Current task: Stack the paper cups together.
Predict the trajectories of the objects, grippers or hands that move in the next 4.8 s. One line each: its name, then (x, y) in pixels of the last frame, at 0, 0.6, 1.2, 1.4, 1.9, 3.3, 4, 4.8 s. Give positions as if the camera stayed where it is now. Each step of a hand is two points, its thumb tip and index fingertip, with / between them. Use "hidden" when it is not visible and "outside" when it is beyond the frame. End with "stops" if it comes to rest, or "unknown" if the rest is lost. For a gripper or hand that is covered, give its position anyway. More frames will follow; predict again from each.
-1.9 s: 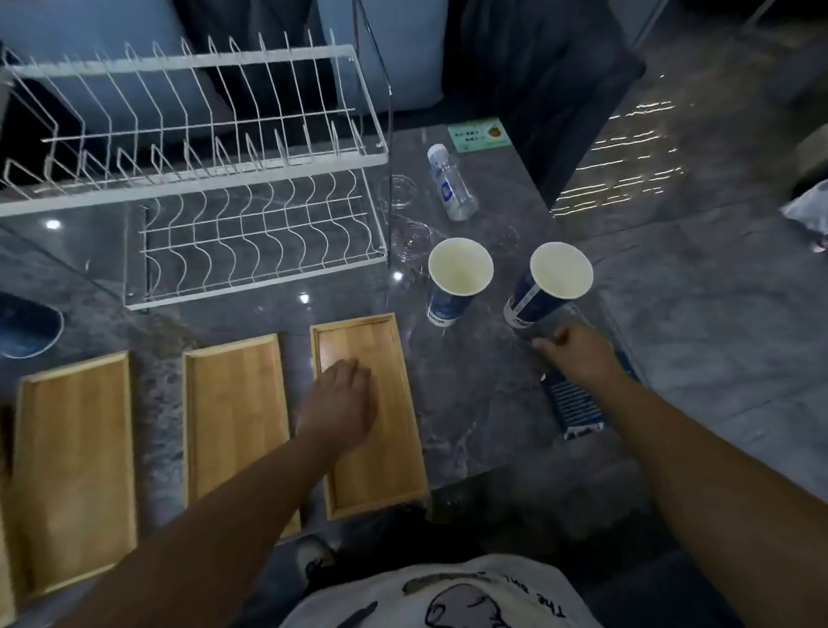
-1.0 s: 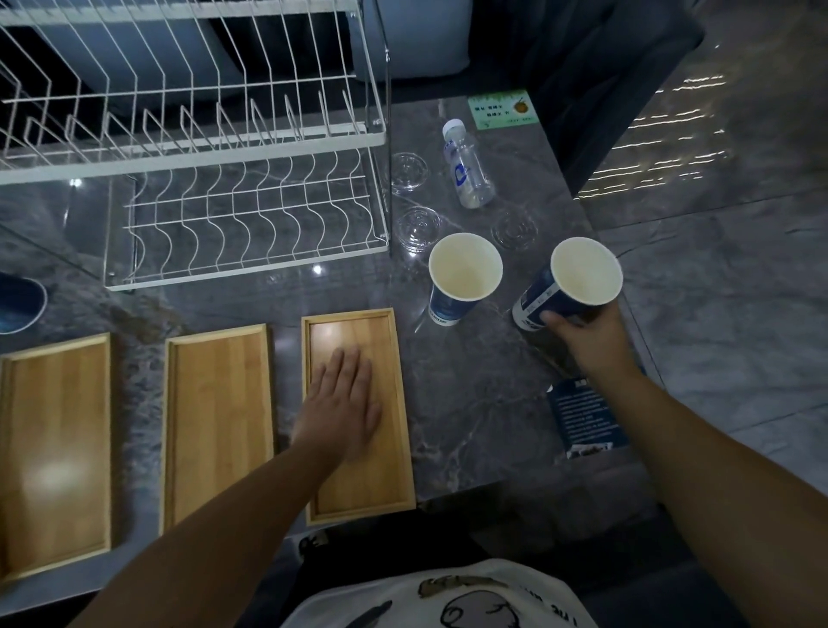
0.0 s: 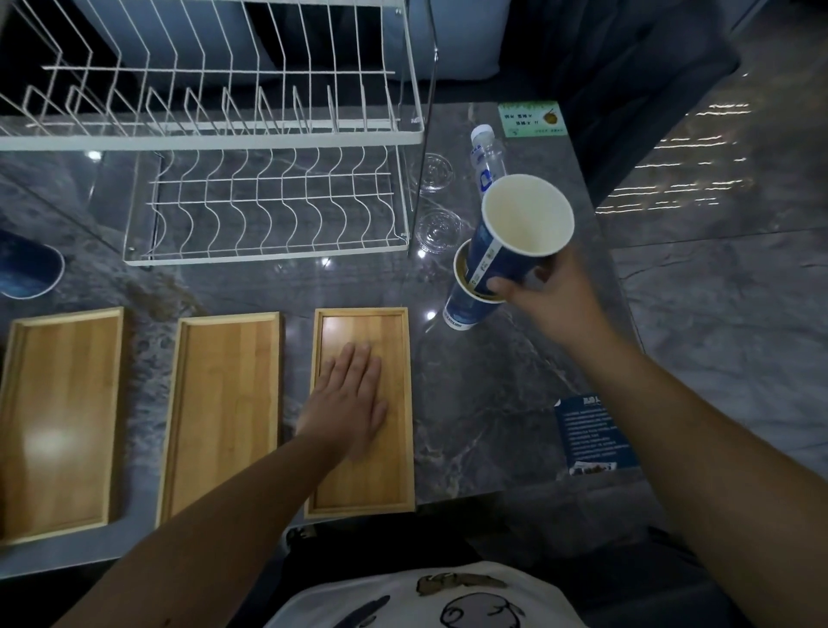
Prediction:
blue paper cup: (517, 236) (494, 268) (495, 268) (497, 259) (371, 240) outside stops
blue paper cup: (471, 293) (471, 293) (470, 299) (470, 294) (347, 282) outside (19, 345) (19, 345)
blue paper cup: (23, 265) (23, 265) (23, 265) (23, 265) (23, 265) (23, 265) (23, 265) outside
left hand: (386, 397)/(371, 352) (386, 397)/(372, 353) (386, 397)/(374, 351) (381, 391)/(375, 349) (273, 414)/(265, 376) outside outside outside
right hand: (487, 285)/(524, 232) (478, 314)/(512, 246) (479, 315)/(509, 263) (480, 307)/(512, 258) (370, 300)/(389, 232) outside outside outside

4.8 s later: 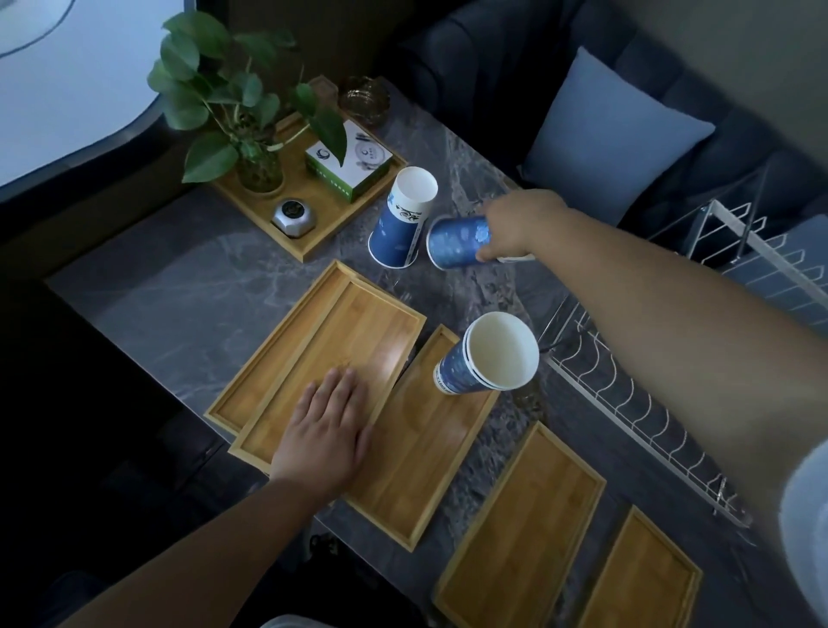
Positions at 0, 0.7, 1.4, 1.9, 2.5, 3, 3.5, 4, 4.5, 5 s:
blue paper cup: (471, 242) (584, 284) (499, 348) (501, 349) (501, 349) (501, 349) (501, 349) (501, 349) (501, 349) hidden
blue paper cup: (402, 219) (402, 219) (402, 219) (402, 219) (392, 199) (404, 216) (418, 215) (443, 221) (594, 209) (506, 313)
right hand: (480, 258)/(494, 228) (531, 348)/(561, 301) (499, 392)/(542, 316) (428, 231)/(419, 184) (392, 188)/(369, 160) (411, 199)/(396, 174) (419, 222)/(403, 203) (436, 240)/(444, 205) (587, 262)/(608, 212) (498, 385)/(527, 324)

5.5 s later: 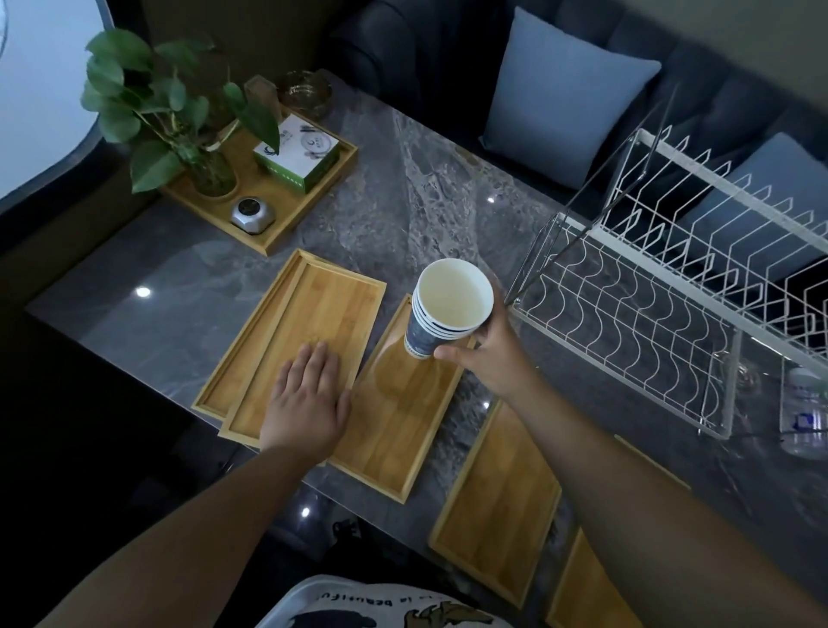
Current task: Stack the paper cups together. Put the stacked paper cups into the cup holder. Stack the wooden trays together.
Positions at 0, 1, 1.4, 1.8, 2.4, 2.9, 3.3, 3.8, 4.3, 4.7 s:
blue paper cup: (430, 331) (435, 321) (614, 163) (779, 167) (701, 226) stops
blue paper cup: (453, 297) (475, 280) hidden hidden hidden hidden hidden hidden hidden hidden
wooden tray: (499, 500) (499, 500) (499, 500) (499, 500) (499, 500) (499, 500) (499, 500) (499, 500) (499, 500) (533, 492)
left hand: (347, 385)/(329, 352) (345, 387)/(328, 355) (347, 388)/(330, 351) (347, 391)/(328, 360) (349, 388)/(329, 354) (348, 386)/(331, 354) (349, 385)/(331, 354) (394, 412)/(384, 375) (543, 518)/(540, 467) (488, 475)/(486, 433)
right hand: (430, 356)/(468, 282) (460, 320)/(486, 325) (722, 165)/(713, 170) outside (765, 237)/(768, 250) (772, 237)/(783, 247) (774, 286)/(774, 259) (626, 469)/(628, 449) (627, 557)/(629, 527) (568, 504)/(558, 500)

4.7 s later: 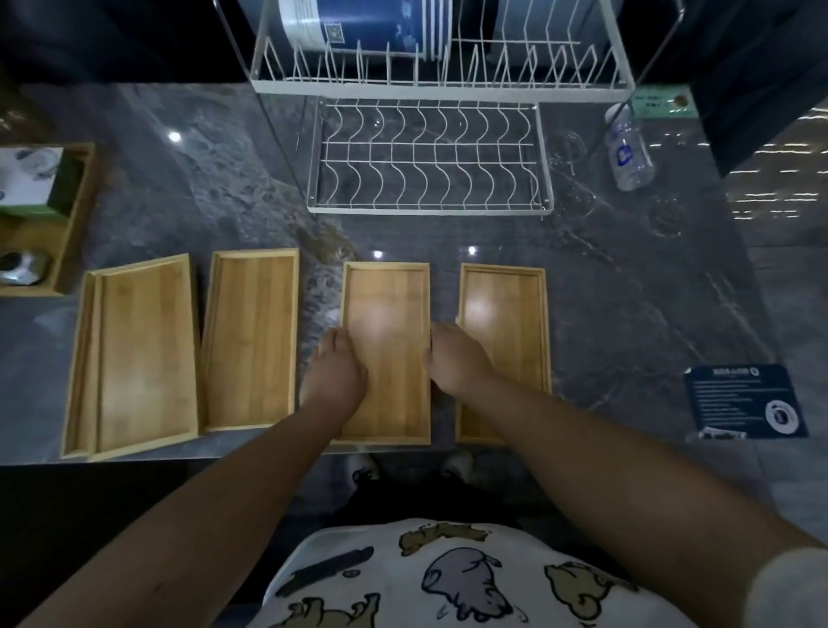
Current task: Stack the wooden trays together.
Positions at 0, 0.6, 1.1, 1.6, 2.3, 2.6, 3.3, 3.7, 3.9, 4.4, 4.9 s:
wooden tray: (505, 352) (505, 352) (504, 354) (509, 354) (399, 358) (381, 356) (384, 353) (380, 353) (380, 354) (374, 348) (374, 348)
left hand: (356, 361)/(342, 330) (343, 357)/(341, 341) (458, 362)/(452, 356) (464, 353)/(459, 354) (353, 351)/(349, 360) (333, 348)/(335, 356) (340, 349)/(342, 350) (337, 349)/(338, 352) (340, 349)/(341, 351) (265, 359)/(255, 351) (90, 368)/(75, 359)
right hand: (430, 344)/(428, 346) (434, 339)/(437, 339) (550, 351)/(555, 345) (556, 353)/(555, 365) (435, 349)/(436, 359) (418, 349)/(422, 361) (425, 346)/(426, 355) (423, 347)/(419, 358) (424, 348)/(420, 361) (318, 325)/(326, 332) (178, 341)/(202, 351)

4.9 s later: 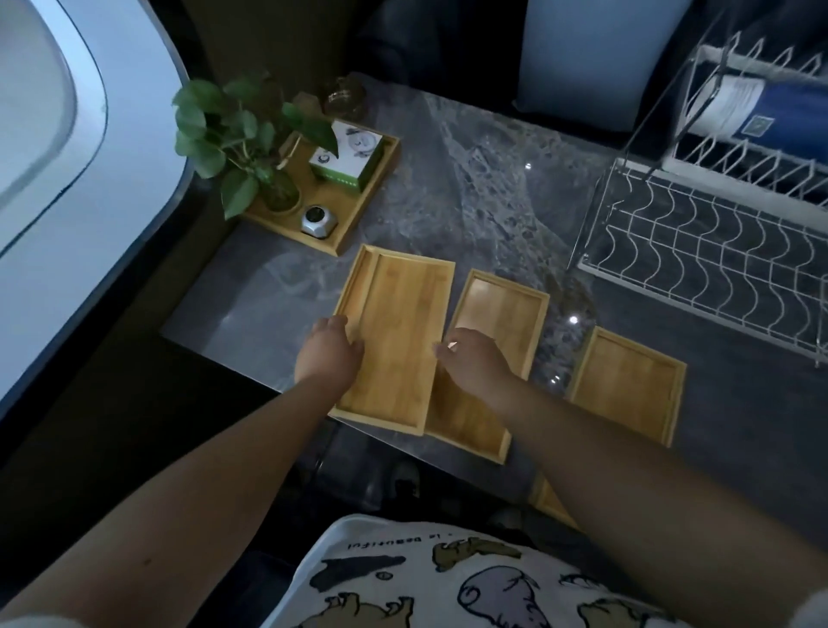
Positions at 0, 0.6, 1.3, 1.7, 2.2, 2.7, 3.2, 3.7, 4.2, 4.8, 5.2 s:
wooden tray: (395, 339) (400, 339) (505, 278) (504, 356) (486, 362) (484, 360) (485, 363) (490, 367) (611, 422) (634, 437) (631, 437)
left hand: (357, 333)/(342, 317) (357, 331)/(353, 334) (441, 298)/(450, 292) (459, 326)/(451, 301) (445, 334)/(442, 344) (447, 334)/(450, 340) (439, 342)/(455, 338) (449, 339)/(462, 332) (557, 391)/(580, 390) (580, 403)/(593, 397) (579, 406)/(591, 397)
right hand: (436, 341)/(443, 356) (440, 344)/(443, 351) (559, 318)/(563, 303) (550, 346)/(558, 330) (534, 365)/(526, 377) (529, 364)/(521, 358) (528, 376)/(515, 371) (537, 391)/(520, 389) (659, 453)/(636, 453) (675, 457)/(659, 457) (674, 459)/(653, 456)

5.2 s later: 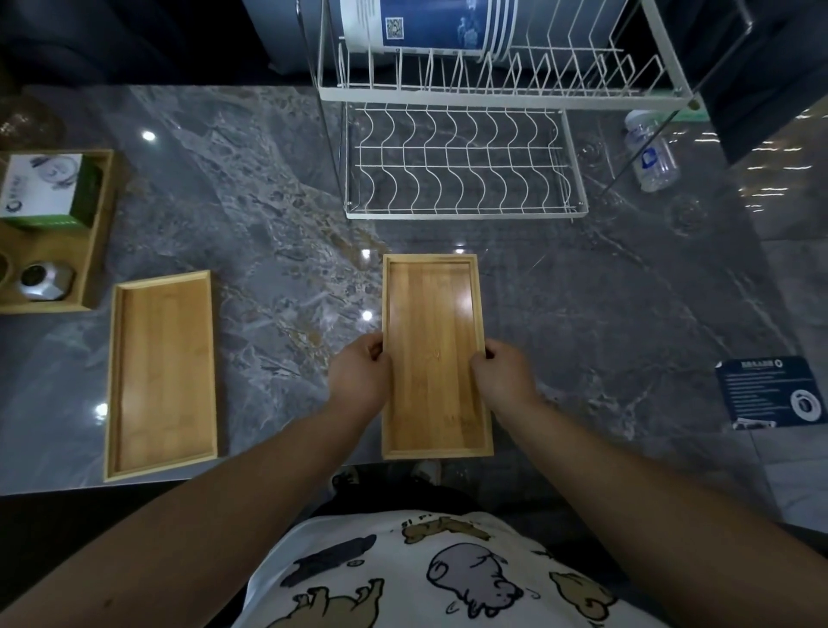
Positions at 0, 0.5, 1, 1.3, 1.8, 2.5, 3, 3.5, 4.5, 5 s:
wooden tray: (162, 373) (162, 373) (162, 373) (162, 373) (165, 372) (198, 383) (313, 339) (430, 353) stops
left hand: (382, 350)/(394, 335) (387, 350)/(383, 331) (389, 355)/(392, 344) (347, 368)/(339, 359) (125, 390)/(102, 375) (129, 387)/(139, 390) (241, 326)/(256, 331) (374, 339)/(383, 342) (389, 346)/(377, 339) (395, 379)/(395, 363)
right hand: (479, 354)/(466, 360) (472, 350)/(468, 333) (470, 347)/(462, 342) (448, 328)/(460, 304) (204, 368)/(206, 378) (225, 366)/(215, 372) (348, 326)/(342, 317) (471, 344)/(463, 337) (472, 346)/(479, 334) (461, 375)/(461, 355)

